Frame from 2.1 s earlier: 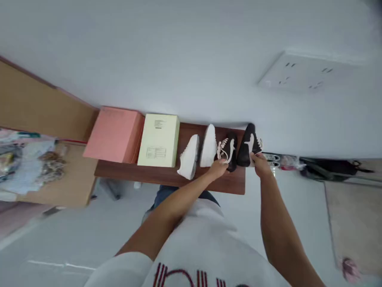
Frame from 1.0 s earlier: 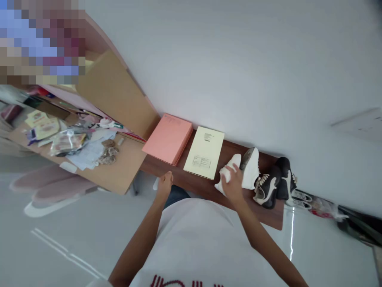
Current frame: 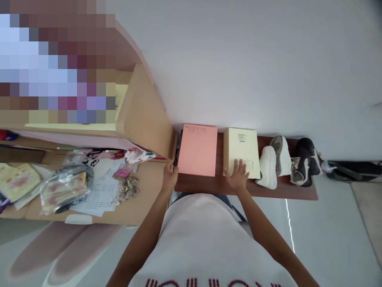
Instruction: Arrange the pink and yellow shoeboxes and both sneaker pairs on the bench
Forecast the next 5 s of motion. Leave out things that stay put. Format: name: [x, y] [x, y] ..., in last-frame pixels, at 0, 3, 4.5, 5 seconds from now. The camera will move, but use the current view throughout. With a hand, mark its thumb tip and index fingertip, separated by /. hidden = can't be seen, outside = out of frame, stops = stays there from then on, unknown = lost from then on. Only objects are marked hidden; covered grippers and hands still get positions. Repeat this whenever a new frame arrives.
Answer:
pink shoebox: [198, 150] [200, 151] [201, 150] [207, 149]
left hand: [176, 167]/[174, 162] [180, 154]/[185, 155] unknown
right hand: [226, 170]/[234, 160] [211, 160]/[210, 161] [210, 161]/[207, 154] [223, 161]/[225, 152]

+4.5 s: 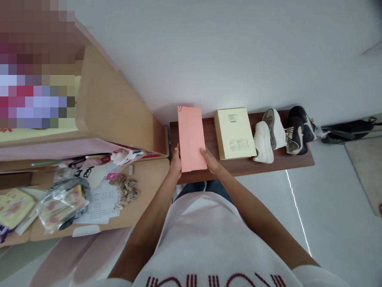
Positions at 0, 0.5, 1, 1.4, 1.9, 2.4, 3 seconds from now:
right hand: [201, 147]/[198, 142] [215, 145]/[216, 136] [207, 147]/[209, 142] [204, 146]/[205, 142] [203, 147]/[203, 142] unknown

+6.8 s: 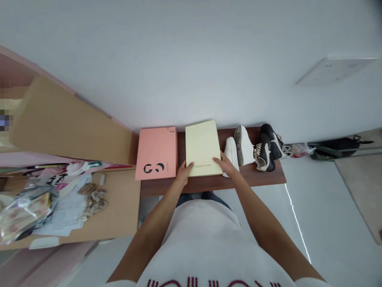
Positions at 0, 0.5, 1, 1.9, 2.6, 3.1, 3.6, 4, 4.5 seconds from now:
pale yellow shoebox: [204, 148] [199, 151] [198, 152] [196, 150] stops
white sneaker: [231, 155] [231, 155] [231, 155] [231, 155] [228, 158] [229, 157] [235, 153] [226, 146] [222, 145]
left hand: [194, 162]/[192, 160] [190, 164]/[185, 157] [189, 166]/[183, 158] [208, 162]/[203, 152] [231, 178]/[227, 170] [231, 177]/[228, 176] [237, 166]/[233, 167] [235, 161]/[234, 161] [230, 161]/[230, 162]

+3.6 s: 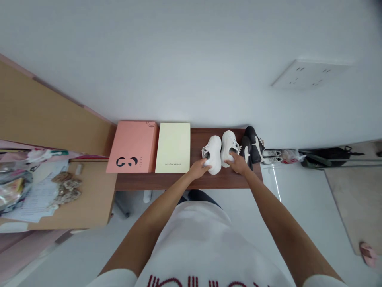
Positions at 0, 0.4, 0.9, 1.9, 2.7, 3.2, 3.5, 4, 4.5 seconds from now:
white sneaker: [213, 154] [205, 146] [203, 145] stops
white sneaker: [229, 148] [224, 147] [219, 146] stops
black sneaker with white stripe: [246, 152] [246, 152] [246, 152] [246, 152] [242, 154] [243, 155] [237, 155] [237, 144] [238, 143]
left hand: [211, 167]/[208, 168] [210, 162]/[210, 162] [207, 162]/[208, 162] [205, 162]/[206, 162] [224, 166]/[227, 164] [241, 175]/[242, 172] [242, 176]/[238, 172] [243, 163]/[242, 160] [243, 160]/[243, 157]
right hand: [226, 161]/[227, 156] [223, 164]/[222, 160] [218, 164]/[218, 162] [216, 162]/[216, 161] [239, 154]/[238, 154] unknown

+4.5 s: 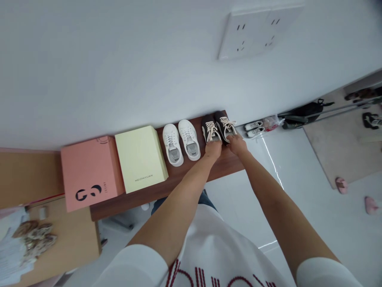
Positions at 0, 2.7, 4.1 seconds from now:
white sneaker: [173, 144] [173, 144] [183, 159]
black sneaker with white stripe: [211, 132] [209, 144] [209, 144]
left hand: [219, 149]/[219, 146] [140, 187]/[129, 176] [182, 175]/[179, 170]
right hand: [229, 145]/[227, 142] [146, 179]/[161, 165] [201, 149]/[202, 150]

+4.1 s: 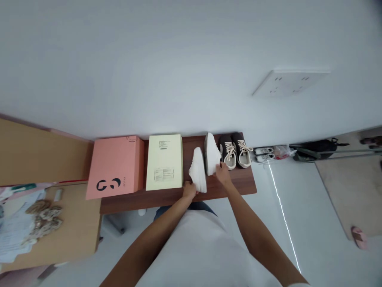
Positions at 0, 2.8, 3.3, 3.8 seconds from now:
white sneaker: [198, 170] [184, 178] stops
white sneaker: [213, 154] [193, 163] stops
left hand: [195, 186]/[192, 180] [103, 203]/[103, 188] [100, 189]/[105, 183] [99, 191]/[95, 183]
right hand: [218, 164]/[217, 165] [119, 183]/[134, 177] [129, 186]/[139, 179] [139, 192]/[148, 180]

